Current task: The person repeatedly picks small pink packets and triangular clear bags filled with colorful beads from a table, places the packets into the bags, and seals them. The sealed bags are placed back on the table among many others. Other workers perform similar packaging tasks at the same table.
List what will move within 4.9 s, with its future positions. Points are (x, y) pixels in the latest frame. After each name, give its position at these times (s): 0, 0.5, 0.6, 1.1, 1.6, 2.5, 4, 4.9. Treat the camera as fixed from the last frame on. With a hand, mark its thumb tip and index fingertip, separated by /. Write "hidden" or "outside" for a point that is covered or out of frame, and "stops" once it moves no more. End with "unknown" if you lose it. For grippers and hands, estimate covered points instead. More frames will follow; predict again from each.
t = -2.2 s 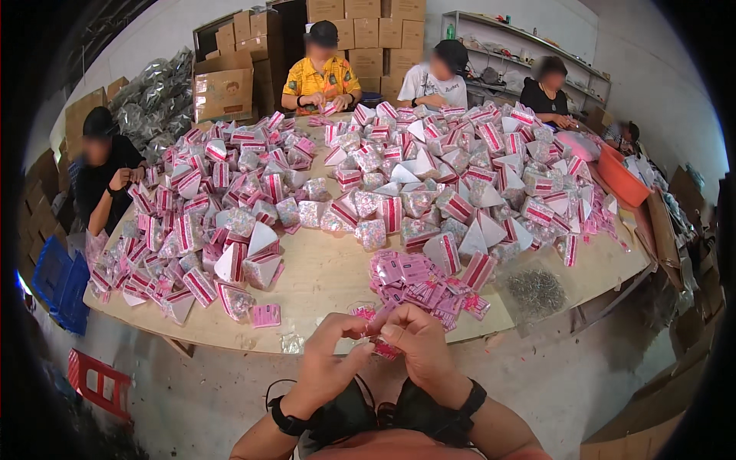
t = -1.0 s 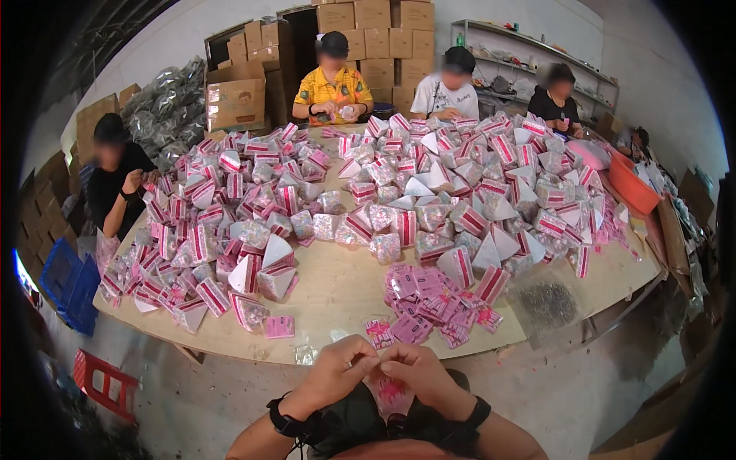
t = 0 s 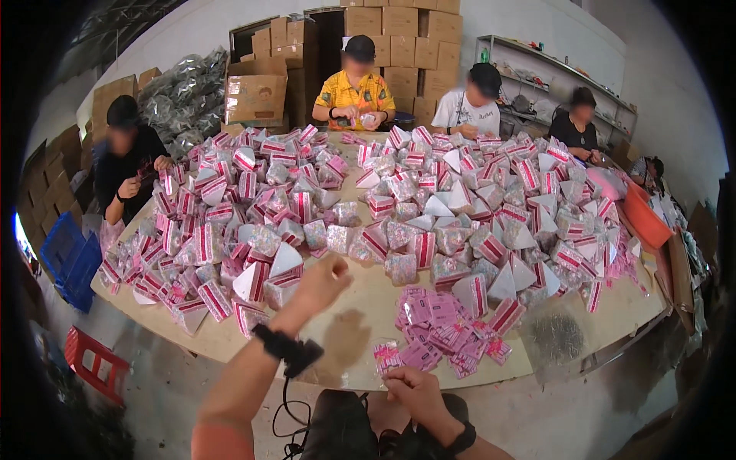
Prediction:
triangular cake-slice bead bag: (369, 244) (369, 244) (369, 244) (369, 244) (369, 244) (333, 285) (336, 356) (337, 359)
triangular cake-slice bead bag: (315, 235) (315, 235) (315, 235) (338, 278) hidden hidden (320, 273) (320, 273)
left hand: (349, 281)/(342, 272) (344, 237)/(330, 224) (341, 233)/(326, 220) (327, 295)/(324, 266) (347, 271)/(348, 241) (322, 292)/(332, 284) (357, 376)/(317, 335) (355, 376)/(321, 339)
right hand: (389, 382)/(385, 377) (389, 386)/(384, 383) (389, 387)/(385, 384) (388, 386)/(382, 382) (388, 384)/(382, 379) (385, 382)/(380, 377) (371, 387)/(368, 378) (375, 377)/(367, 373)

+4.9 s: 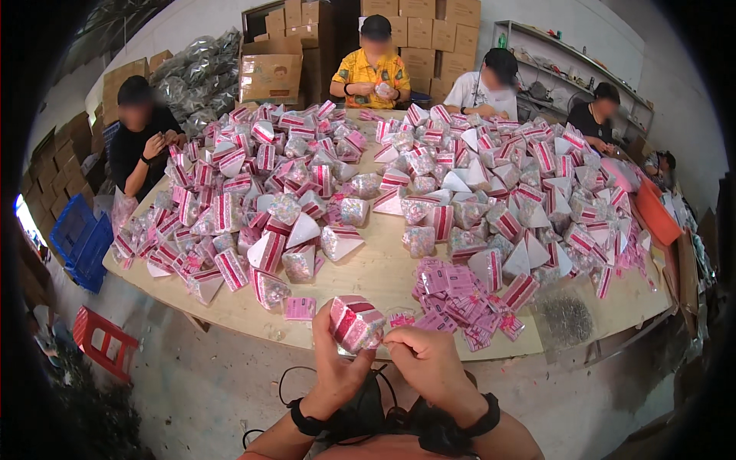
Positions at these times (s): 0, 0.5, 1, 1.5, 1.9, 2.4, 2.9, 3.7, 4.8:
triangular cake-slice bead bag: (357, 323) (362, 324) (357, 314) (362, 313) (365, 313) (369, 315) (372, 313) (376, 316) (385, 306)
left hand: (373, 344)/(341, 304) (370, 343)/(343, 301) (368, 337)/(344, 296) (368, 336)/(346, 294) (371, 339)/(350, 295) (374, 342)/(354, 296) (376, 341)/(356, 296) (380, 345)/(358, 300) (379, 338)/(361, 289)
right hand: (393, 343)/(386, 339) (394, 341)/(390, 338) (387, 335)/(385, 332) (389, 337)/(387, 334) (391, 336)/(389, 333) (391, 336)/(393, 336) (396, 331)/(397, 333) (400, 333)/(400, 333) (403, 332)/(406, 331)

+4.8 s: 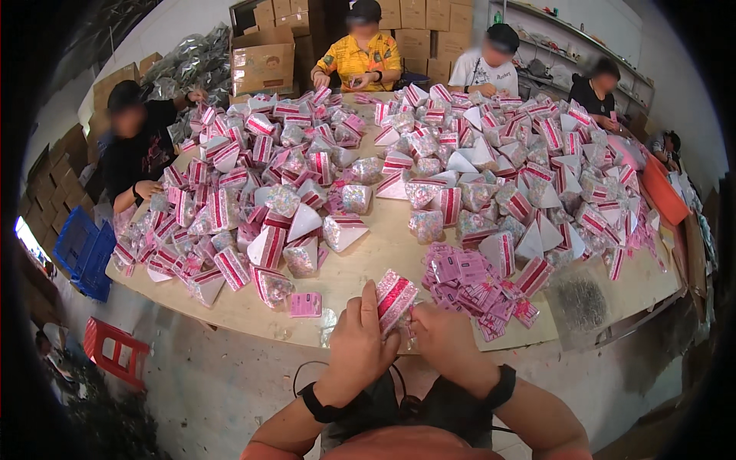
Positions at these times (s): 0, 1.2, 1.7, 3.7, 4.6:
triangular cake-slice bead bag: (394, 300) (336, 258) hidden hidden hidden
left hand: (389, 333)/(368, 282) (340, 277)/(312, 246) (347, 245)/(336, 218) (378, 285)/(375, 289) (376, 290)/(375, 294)
right hand: (414, 325)/(417, 324) (472, 323)/(469, 321) (585, 304)/(585, 297) (597, 284)/(598, 278) (596, 291)/(597, 287)

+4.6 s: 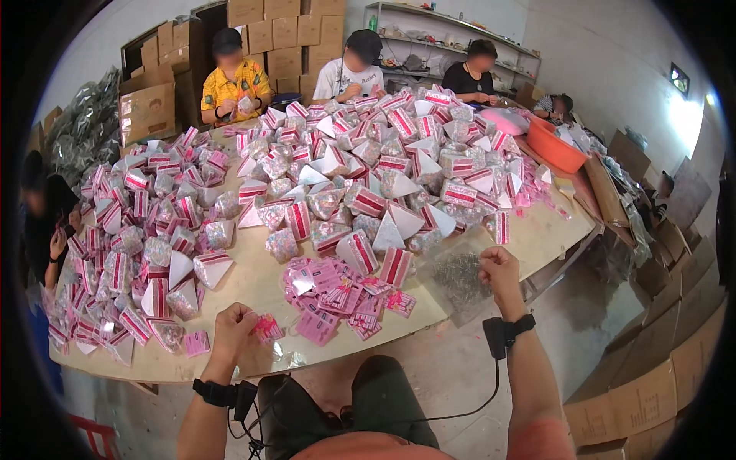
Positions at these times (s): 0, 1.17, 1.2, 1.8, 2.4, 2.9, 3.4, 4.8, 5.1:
pink tag packet with metal chain: (267, 329) (265, 328) (265, 328) (264, 327) (266, 327) (264, 326) (293, 349) (290, 383) (291, 385)
small metal screw pin: (482, 258) (484, 257) (484, 257) (486, 258) (484, 256) (483, 256) (377, 298) (303, 339) (298, 345)
left hand: (253, 316)/(253, 319) (251, 316)/(252, 319) (251, 316)/(252, 319) (249, 315)/(251, 320) (250, 315)/(252, 320) (251, 314)/(251, 320) (283, 328)/(284, 331) (285, 356)/(290, 362) (288, 358)/(292, 363)
right hand: (482, 259)/(482, 255) (483, 259)/(484, 255) (483, 260)/(484, 255) (487, 257)/(489, 252) (483, 260)/(484, 257) (482, 258)/(484, 258) (380, 300)/(381, 297) (309, 342)/(311, 336) (304, 345)/(307, 338)

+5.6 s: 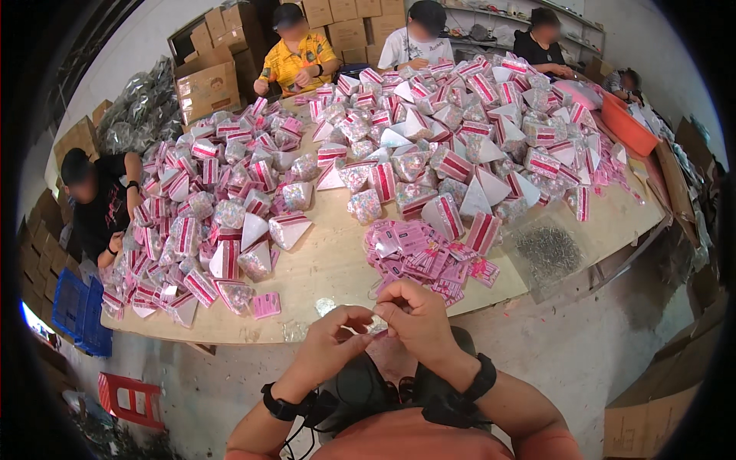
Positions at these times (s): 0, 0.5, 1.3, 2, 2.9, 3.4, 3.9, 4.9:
triangular cake-slice bead bag: (365, 206) (365, 206) (365, 206) (365, 206) (365, 206) (365, 206) (350, 207) (326, 246)
pink tag packet with metal chain: (377, 327) (380, 335) (394, 362) (392, 357) (420, 353) (433, 351) stops
small metal screw pin: (375, 308) (376, 302) (368, 323) (375, 330) (370, 326) hidden hidden hidden
left hand: (371, 337)/(368, 318) (374, 337)/(370, 323) (368, 332)/(366, 313) (368, 335)/(365, 334) (368, 325)/(367, 332) (356, 229)/(371, 206) (341, 226)/(344, 210) (302, 244)/(335, 239)
right hand: (380, 309)/(382, 305) (380, 306)/(384, 302) (375, 322)/(373, 330) (376, 329)/(375, 333) (375, 334)/(378, 329) (408, 314)/(405, 314) (407, 320)/(403, 316) (412, 318)/(408, 314)

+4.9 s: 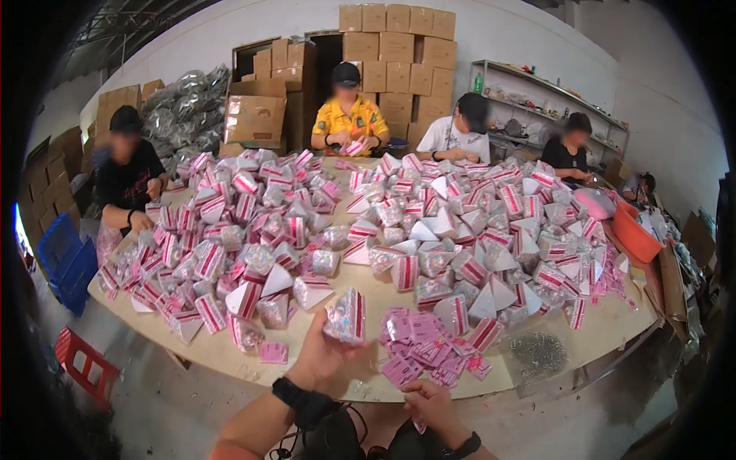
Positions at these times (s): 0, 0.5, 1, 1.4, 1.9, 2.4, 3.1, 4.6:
triangular cake-slice bead bag: (346, 316) (334, 361) (323, 366) (322, 366) (321, 369) (322, 370) (326, 368) (319, 339)
pink tag packet with metal chain: (419, 424) hidden hidden hidden hidden hidden hidden (359, 381)
left hand: (323, 308)/(354, 312) (332, 377)/(334, 348) (337, 388)/(327, 349) (343, 389)/(324, 349) (348, 394)/(321, 348) (351, 394)/(321, 349) (352, 391)/(323, 350) (323, 350)/(310, 332)
right hand: (406, 395)/(403, 390) (373, 390)/(372, 375) (360, 396)/(356, 382) (360, 397)/(357, 383) (364, 391)/(361, 385) (365, 389)/(364, 385) (365, 384)/(365, 382) (379, 380)/(379, 377)

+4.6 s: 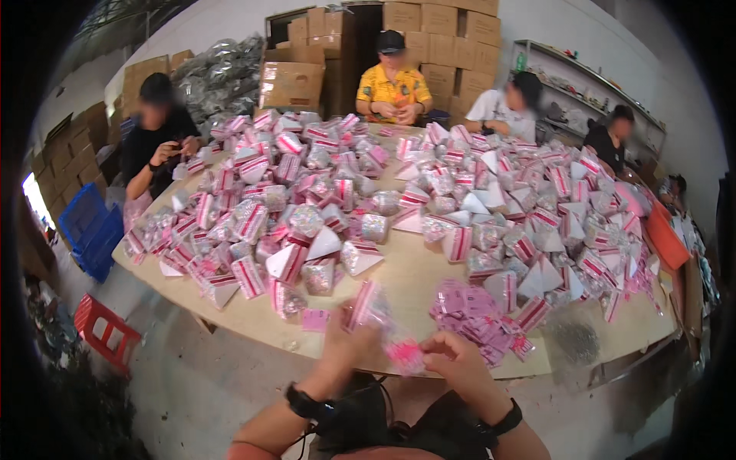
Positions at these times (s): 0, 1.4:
left hand: (369, 321)/(355, 301) (292, 308)/(276, 272)
right hand: (427, 355)/(426, 352) (560, 343)/(560, 334)

